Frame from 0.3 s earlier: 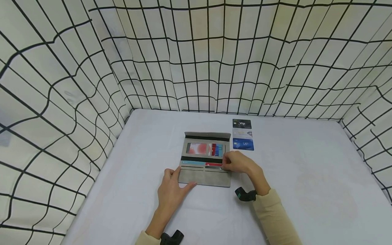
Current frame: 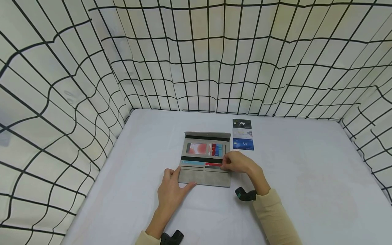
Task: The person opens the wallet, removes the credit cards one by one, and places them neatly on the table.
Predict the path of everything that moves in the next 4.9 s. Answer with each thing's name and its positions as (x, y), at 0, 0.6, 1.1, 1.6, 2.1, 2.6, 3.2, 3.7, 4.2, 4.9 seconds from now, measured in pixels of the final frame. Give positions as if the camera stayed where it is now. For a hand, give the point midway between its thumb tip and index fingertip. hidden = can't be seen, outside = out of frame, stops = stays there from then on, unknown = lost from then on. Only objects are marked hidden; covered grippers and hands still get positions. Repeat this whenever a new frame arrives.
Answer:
plain black credit card: (216, 167) (216, 166) (216, 165) (217, 165) (217, 164) (216, 164) (217, 163) (217, 162) (219, 160) (221, 159)
right hand: (215, 167) (216, 165) (215, 162) (217, 164) (217, 163) (217, 162) (218, 161) (218, 160) (219, 158) (222, 157)

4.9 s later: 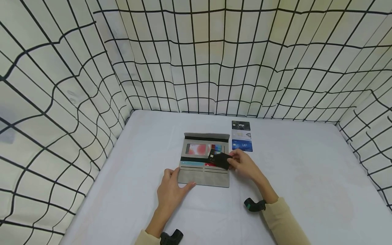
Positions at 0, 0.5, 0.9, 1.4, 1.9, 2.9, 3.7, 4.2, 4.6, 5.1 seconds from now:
plain black credit card: (220, 160) (226, 160) (230, 160) (235, 159) (238, 159) (243, 158) stops
right hand: (221, 158) (226, 158) (231, 159) (235, 161) (239, 159) (244, 156) stops

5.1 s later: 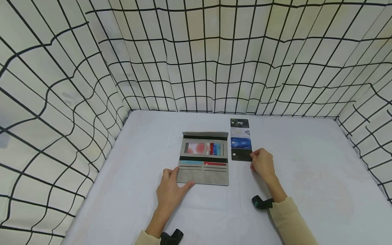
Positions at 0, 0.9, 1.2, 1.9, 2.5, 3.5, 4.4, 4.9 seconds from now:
right hand: (244, 154) (240, 152) (238, 152) (228, 156) (217, 161) (214, 165) stops

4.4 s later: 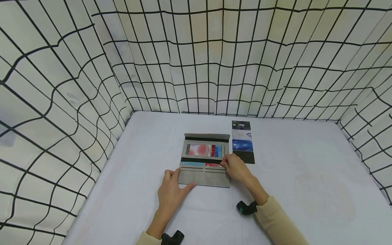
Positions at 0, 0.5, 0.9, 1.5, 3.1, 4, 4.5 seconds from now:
red VIP credit card: (216, 165) (216, 165) (216, 164) (216, 163) (217, 161) (217, 159) (222, 159)
right hand: (214, 164) (215, 164) (215, 161) (214, 163) (215, 159) (215, 157) (220, 156)

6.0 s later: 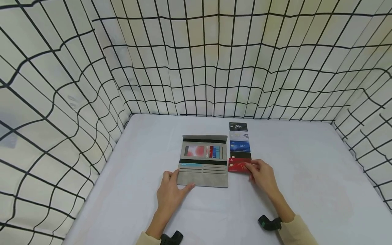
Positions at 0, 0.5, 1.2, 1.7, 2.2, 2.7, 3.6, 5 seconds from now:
right hand: (240, 163) (242, 167) (243, 170) (243, 170) (241, 167) (227, 160) (202, 161) (190, 165)

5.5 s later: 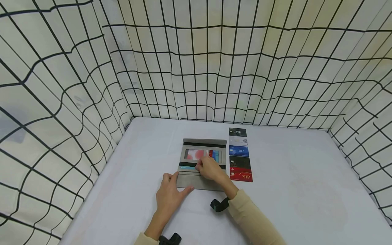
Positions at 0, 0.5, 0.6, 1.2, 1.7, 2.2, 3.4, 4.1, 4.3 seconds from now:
light blue credit card: (190, 168) (190, 167) (190, 166) (191, 166) (191, 165) (192, 164) (200, 158) (222, 142) (228, 140)
right hand: (190, 167) (190, 166) (190, 165) (190, 164) (190, 163) (189, 162) (199, 156) (221, 145) (227, 143)

